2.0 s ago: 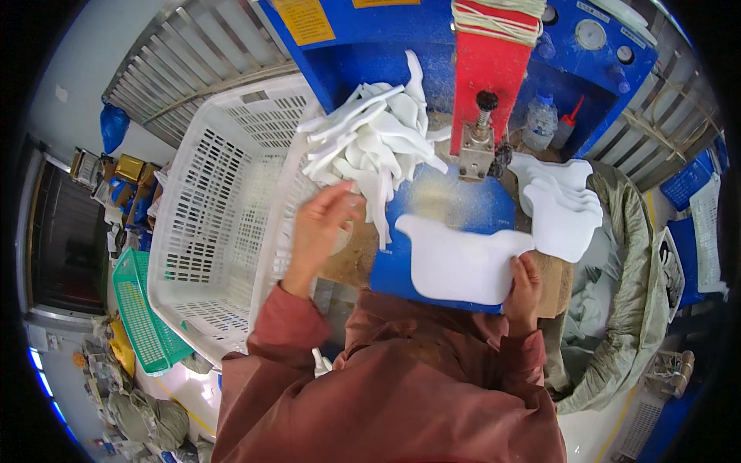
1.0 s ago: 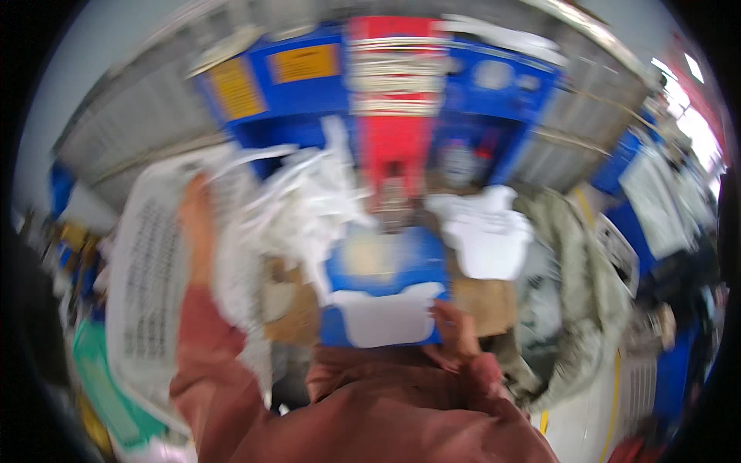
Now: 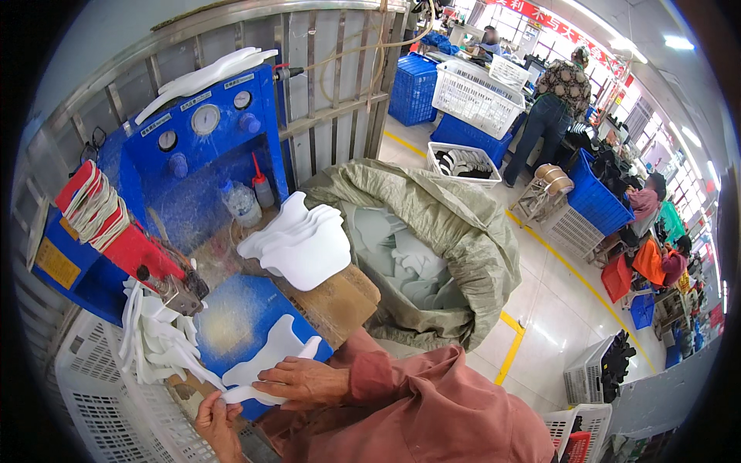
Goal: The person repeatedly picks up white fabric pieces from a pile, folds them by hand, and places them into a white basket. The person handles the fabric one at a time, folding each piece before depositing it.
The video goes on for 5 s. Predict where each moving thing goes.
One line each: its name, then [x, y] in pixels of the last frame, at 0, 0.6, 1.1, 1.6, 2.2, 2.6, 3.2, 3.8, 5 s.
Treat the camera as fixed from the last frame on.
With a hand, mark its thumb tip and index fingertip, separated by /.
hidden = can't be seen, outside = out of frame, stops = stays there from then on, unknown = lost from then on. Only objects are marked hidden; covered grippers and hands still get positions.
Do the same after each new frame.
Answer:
white contoured foam strip: [269, 388] [290, 383] [255, 365] [255, 364] [256, 363] [253, 362] [268, 359] [269, 357] [276, 345]
left hand: [220, 402]/[221, 395] [258, 404]/[253, 395] [234, 382]/[229, 378] [230, 378]/[229, 377] [233, 377]/[231, 377] [240, 368]/[235, 357] [255, 369]/[244, 363] [256, 369]/[246, 366] [280, 341]/[274, 341]
right hand: [291, 406]/[258, 384] [307, 394]/[281, 380] [270, 378]/[250, 367] [268, 375]/[249, 364] [265, 374]/[250, 364] [265, 370]/[253, 363] [284, 331]/[282, 323] [284, 328]/[281, 322] [297, 318]/[299, 314]

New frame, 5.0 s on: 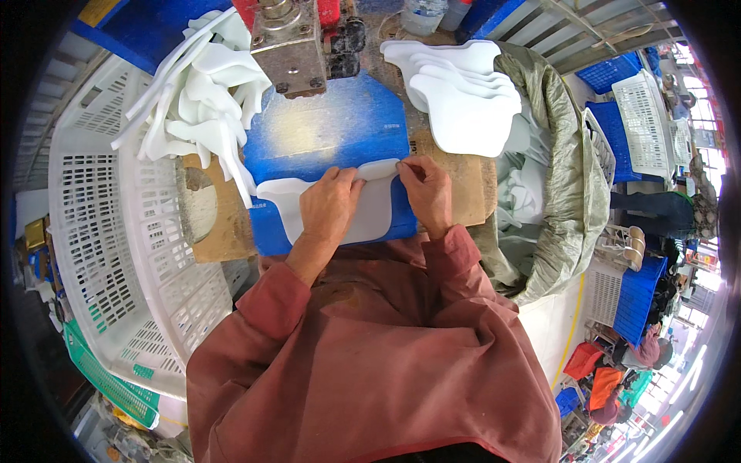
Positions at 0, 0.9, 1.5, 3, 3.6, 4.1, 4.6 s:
white fabric panel: [354, 208] [354, 208] [354, 208] [320, 242] [97, 251] [142, 245] [195, 214]
white contoured foam strip: [351, 181] [355, 171] [351, 168] [309, 238] [162, 246] [128, 248] [183, 221]
white fabric panel: [469, 120] [469, 120] [469, 120] [469, 120] [469, 120] [469, 120] [464, 106]
left hand: [361, 181]/[354, 176] [349, 175]/[343, 175] [345, 172]/[340, 167] [269, 284]/[265, 248] [99, 285]/[92, 277] [139, 266]/[143, 262] [194, 239]/[184, 240]
right hand: [400, 167]/[403, 164] [387, 162]/[391, 165] [374, 147]/[377, 158] [416, 208]/[409, 204] [506, 135]/[519, 127] [510, 137]/[512, 131] [538, 138]/[540, 136]

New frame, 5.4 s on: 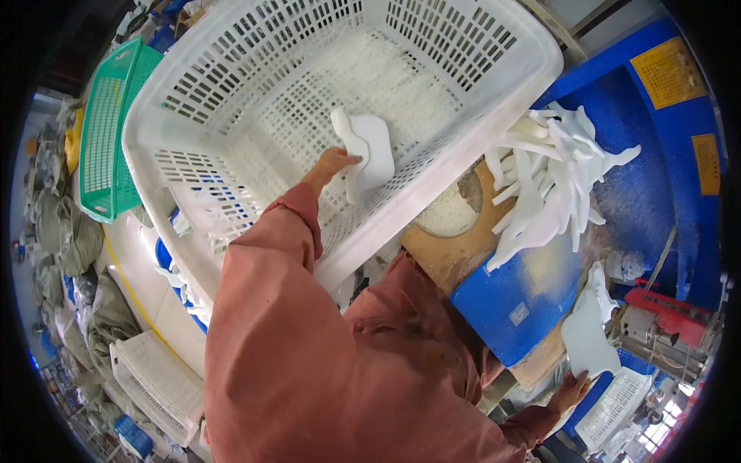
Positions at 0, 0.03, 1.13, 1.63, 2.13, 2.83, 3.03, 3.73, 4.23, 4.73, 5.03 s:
white fabric panel: [369, 152] [368, 151] [327, 203] [319, 185] [322, 197] [306, 200] [300, 203] [297, 205] [297, 205] [313, 195] [335, 186]
white contoured foam strip: [354, 149] [353, 147] [317, 189] [308, 174] [306, 194] [286, 200] [281, 204] [281, 206] [282, 205] [296, 194] [320, 185]
white fabric panel with foam padding: [375, 157] [373, 157] [329, 215] [316, 199] [322, 204] [306, 205] [303, 204] [303, 203] [303, 203] [316, 201] [339, 193]
white fabric panel: [587, 337] [588, 337] [588, 359] [586, 354] [585, 347] [583, 343] [584, 343] [582, 341] [580, 340] stops
left hand: [360, 159]/[350, 157] [359, 158]/[350, 155] [310, 206]/[310, 193] [307, 190]/[305, 188] [312, 203]/[308, 202] [299, 208]/[297, 208] [295, 211]/[293, 211] [297, 215]/[294, 216] [298, 215]/[295, 216] [303, 206]/[300, 207] [324, 192]/[321, 193]

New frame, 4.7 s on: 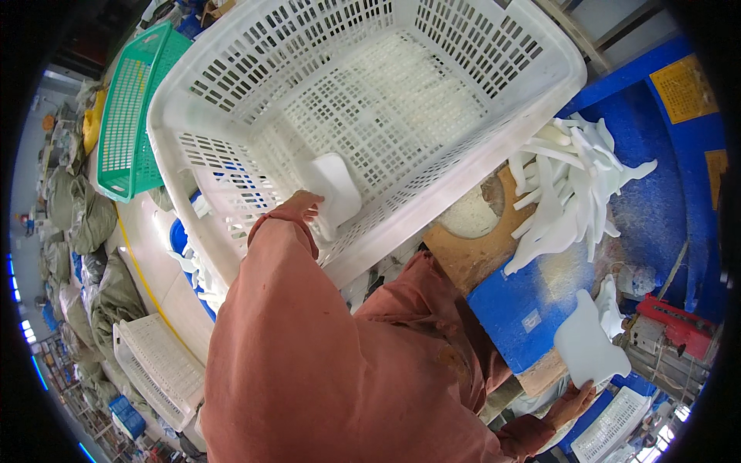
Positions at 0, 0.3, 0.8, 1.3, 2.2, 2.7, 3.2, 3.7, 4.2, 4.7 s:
white fabric panel: [333, 191] [357, 183] [335, 201] [344, 202] [318, 213] hidden hidden hidden hidden hidden
white contoured foam strip: [317, 189] [342, 181] [329, 189] [338, 190] hidden hidden hidden hidden hidden hidden
white fabric panel with foam padding: [339, 194] [364, 188] [339, 207] [352, 207] hidden hidden hidden hidden hidden hidden
white fabric panel: [587, 346] [586, 347] [586, 346] [585, 353] [578, 366] [547, 373] [582, 334] [599, 345] [616, 357] [613, 347]
left hand: [323, 200]/[320, 202] [345, 188]/[343, 189] [317, 201]/[321, 189] [324, 199]/[327, 188] [370, 140]/[382, 119] [497, 314]/[509, 296] [535, 268]/[549, 240] [563, 284]/[574, 260] [587, 297]/[592, 286] [583, 278]/[589, 254]
right hand: [591, 386]/[591, 381] [590, 388]/[591, 382] [590, 386]/[590, 382] [589, 391]/[590, 386] [577, 371]/[582, 366] [557, 353]/[556, 338] [587, 316]/[584, 300] [597, 324]/[597, 311] [609, 340]/[612, 332] [610, 333]/[612, 322]

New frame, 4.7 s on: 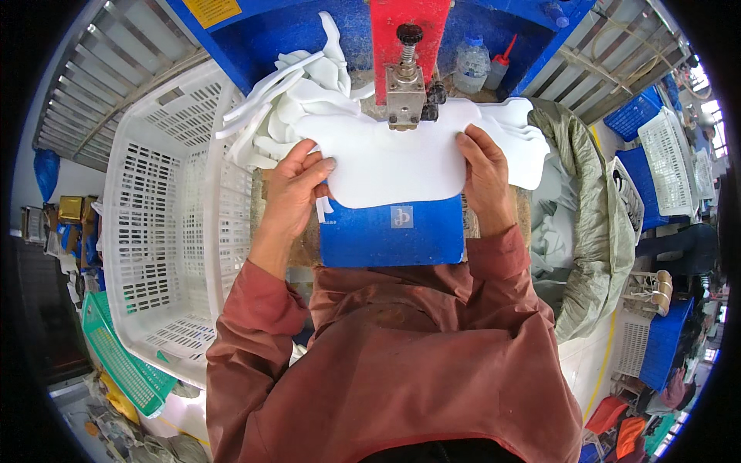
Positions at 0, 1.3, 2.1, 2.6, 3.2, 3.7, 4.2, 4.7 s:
white fabric panel: [394, 161] [417, 218] [390, 246] stops
white contoured foam strip: hidden [303, 163] [283, 157] [315, 196] [393, 272] [377, 234] [374, 230] [375, 228]
left hand: [330, 163]/[330, 140] [367, 217]/[371, 211] [276, 188]/[278, 188] [272, 238]/[267, 221] [367, 275]/[372, 258] [337, 243]/[333, 232] [339, 234]/[334, 225] [337, 231]/[333, 227]
right hand: [463, 136]/[458, 127] [475, 201]/[471, 198] [443, 219]/[440, 215] [371, 242]/[362, 208] [413, 298]/[394, 260] [389, 261]/[369, 233] [384, 253]/[370, 226] [383, 251]/[372, 228]

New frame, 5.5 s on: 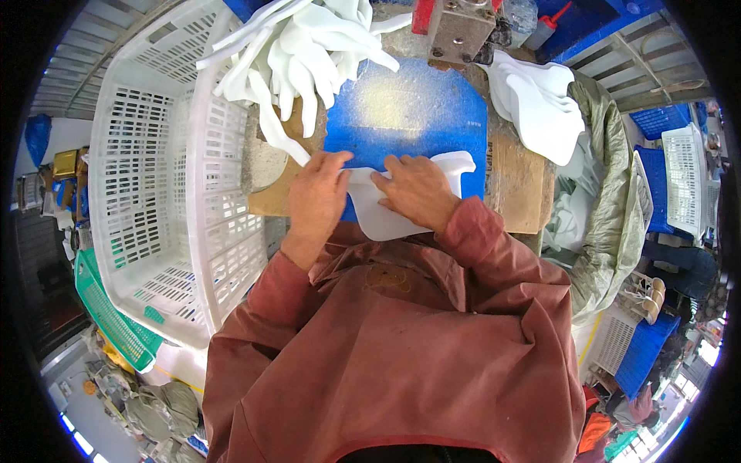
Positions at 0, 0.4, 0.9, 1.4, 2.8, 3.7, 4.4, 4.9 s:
white fabric panel: [396, 206] [396, 206] [396, 206] [396, 206] [396, 206] [396, 206] [412, 196] [186, 160]
white contoured foam strip: [391, 185] [405, 189] [410, 184] [410, 185] [419, 175] [423, 167] [407, 173] hidden
left hand: [348, 174]/[347, 161] [370, 177]/[372, 165] [391, 188]/[390, 171] [389, 187]/[389, 169] [426, 186]/[431, 170] [418, 183]/[427, 168] [400, 193]/[406, 160] [173, 209]/[166, 177]
right hand: [386, 201]/[384, 182] [440, 187]/[439, 170] [451, 161]/[448, 155] [444, 159]/[442, 154] [467, 160]/[466, 161] [455, 155]/[459, 155] [445, 168]/[438, 149] [471, 172]/[463, 140]

